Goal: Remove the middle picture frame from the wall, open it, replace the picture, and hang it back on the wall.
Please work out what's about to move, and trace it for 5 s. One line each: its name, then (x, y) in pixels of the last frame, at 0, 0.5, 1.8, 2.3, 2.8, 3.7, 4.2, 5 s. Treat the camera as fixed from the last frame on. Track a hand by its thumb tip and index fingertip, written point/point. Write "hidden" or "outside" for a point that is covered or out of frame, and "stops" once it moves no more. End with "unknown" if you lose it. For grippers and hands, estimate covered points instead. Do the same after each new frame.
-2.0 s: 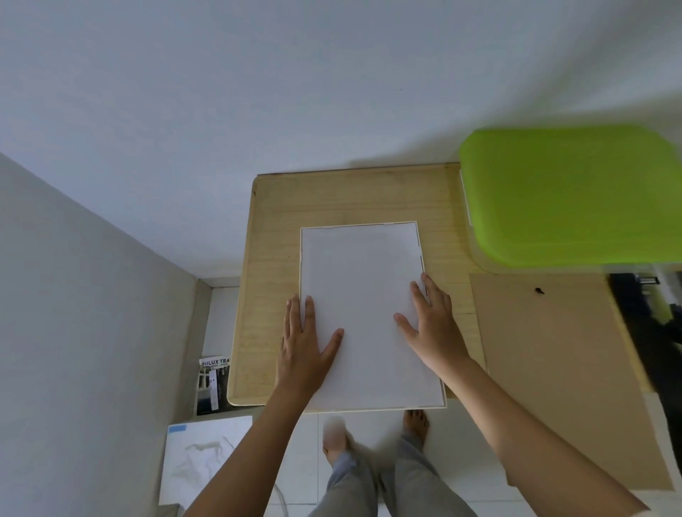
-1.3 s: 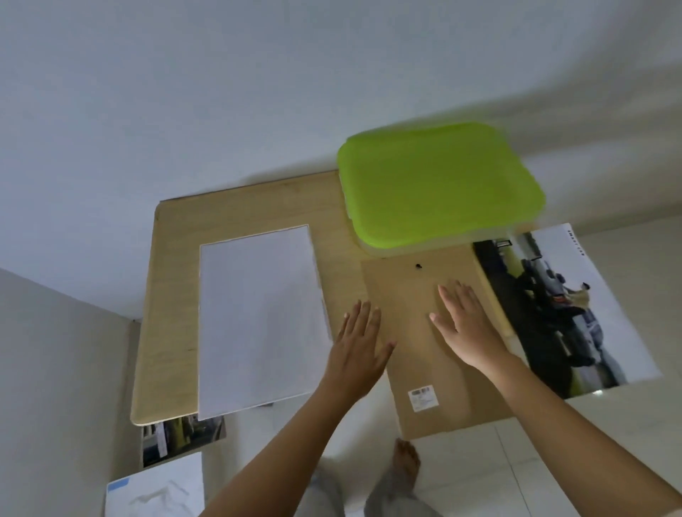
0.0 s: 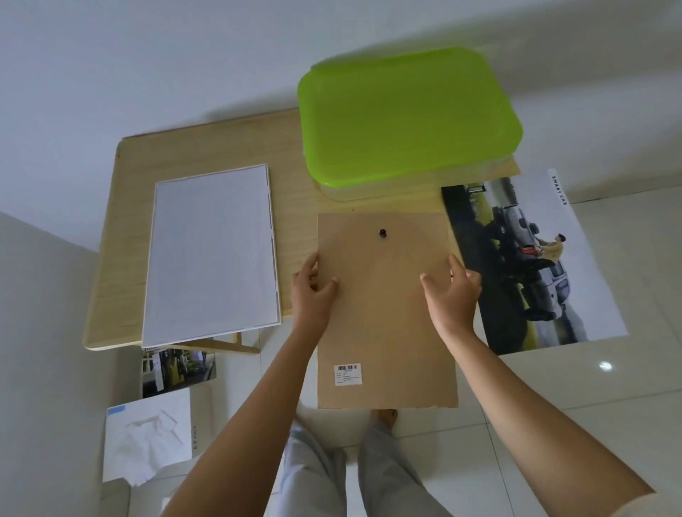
brown frame backing board: (386, 306) (286, 288) (217, 258) (215, 253) (212, 247) (207, 242) stops
left hand: (335, 278)/(318, 251) (226, 254)/(212, 229) (178, 237)/(158, 219) (185, 237)/(159, 216) (177, 244)/(150, 221) (168, 276)/(151, 247) (159, 286)/(144, 256) (160, 288)/(145, 258)
right hand: (426, 273)/(452, 254) (330, 242)/(350, 218) (248, 221)/(271, 198) (243, 218)/(265, 195) (244, 238)/(268, 205) (240, 262)/(272, 229) (200, 280)/(235, 246) (241, 275)/(270, 241)

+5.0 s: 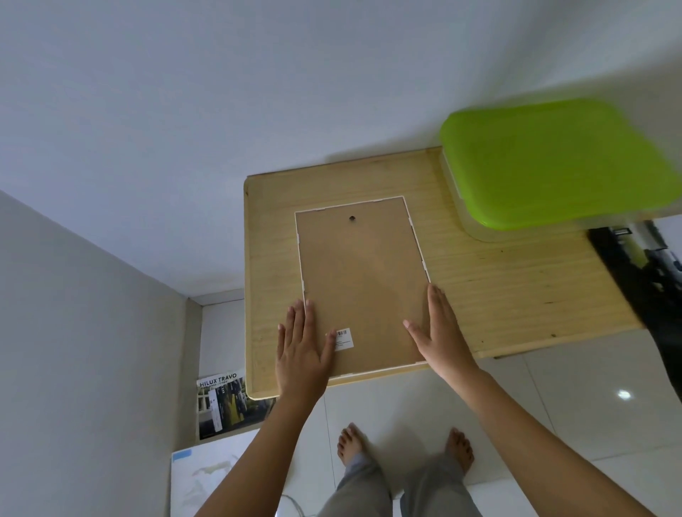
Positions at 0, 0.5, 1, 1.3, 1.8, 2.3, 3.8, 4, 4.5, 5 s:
white A4 picture frame: (363, 282) (366, 278) (351, 213) (324, 141) (305, 211) (399, 134) hidden hidden outside outside
brown frame backing board: (363, 282) (366, 278) (348, 217) hidden hidden hidden hidden hidden hidden hidden
left hand: (333, 332)/(305, 300) (328, 331)/(303, 299) (380, 174)/(330, 131) (342, 117)/(246, 64) (214, 182)/(182, 155) (304, 129)/(276, 76) unknown
right hand: (405, 318)/(430, 282) (429, 295)/(435, 272) (419, 238)/(417, 202) (397, 230)/(389, 185) (381, 209)/(378, 174) (481, 125)/(498, 78) unknown

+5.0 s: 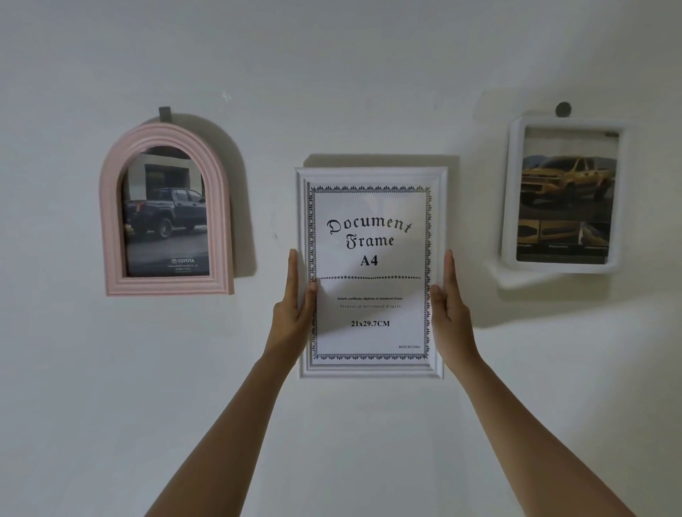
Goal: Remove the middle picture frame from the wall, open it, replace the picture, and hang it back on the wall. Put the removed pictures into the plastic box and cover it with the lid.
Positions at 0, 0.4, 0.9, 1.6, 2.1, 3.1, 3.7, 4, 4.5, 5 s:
white A4 picture frame: (371, 274) (372, 269) (371, 268) (371, 350) stops
right hand: (436, 287)/(450, 250) (436, 306)/(451, 268) (437, 319)/(446, 280) (509, 440)/(507, 396) outside outside outside outside outside outside

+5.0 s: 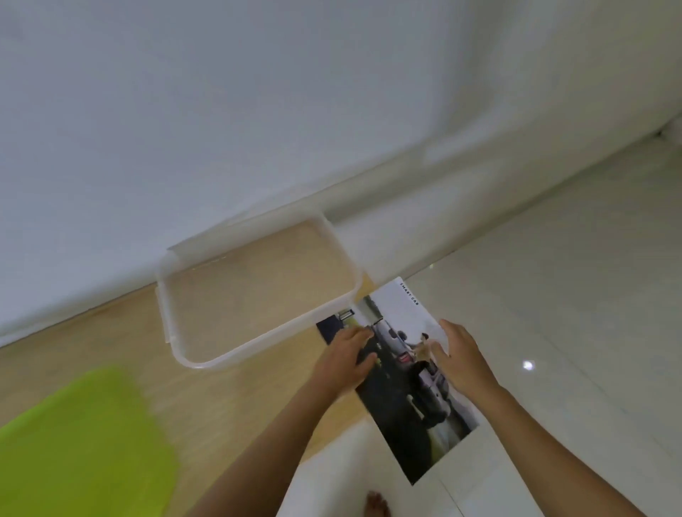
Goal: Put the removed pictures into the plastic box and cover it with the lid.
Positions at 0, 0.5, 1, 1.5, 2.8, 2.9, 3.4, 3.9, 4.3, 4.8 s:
green plastic lid: (80, 458) (80, 458) (80, 458) (80, 458) (80, 458) (80, 458) (80, 458) (68, 502) (42, 491) (215, 309)
printed picture of man and pickup truck: (400, 373) (404, 386) (412, 404) (384, 358) (272, 296) (272, 293) (272, 286) stops
left hand: (377, 349)/(374, 328) (389, 332)/(378, 306) (385, 366)/(380, 345) (352, 337)/(355, 311) (227, 302)/(206, 295) (228, 293)/(207, 285) (35, 387)/outside outside outside (132, 345)/(72, 337)
right hand: (430, 338)/(437, 318) (431, 341)/(433, 320) (440, 357)/(432, 335) (420, 306)/(412, 289) (309, 267)/(312, 244) (303, 262)/(308, 236) (132, 316)/(135, 274) (94, 467)/(120, 404) (73, 455)/(100, 393) (251, 274)/(270, 242)

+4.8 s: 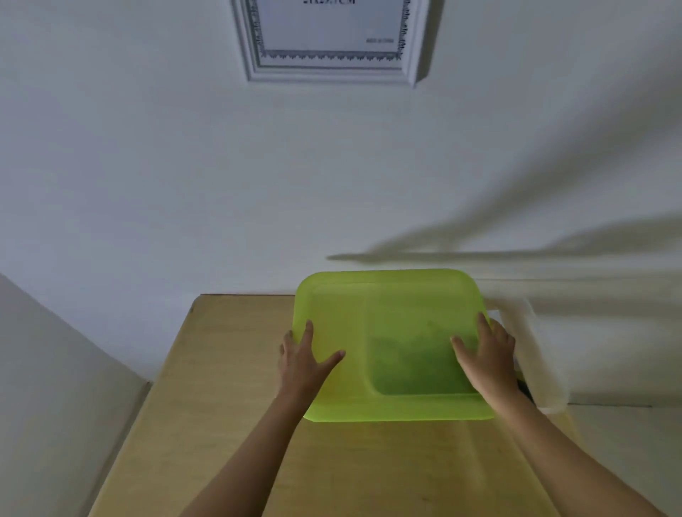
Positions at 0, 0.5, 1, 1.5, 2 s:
green plastic lid: (394, 344) (451, 342) stops
left hand: (343, 348)/(306, 318) (412, 339)/(374, 311) stops
right hand: (455, 337)/(481, 314) (517, 336)/(536, 319) (531, 339)/(541, 323) (533, 335)/(539, 318) (533, 333)/(539, 315)

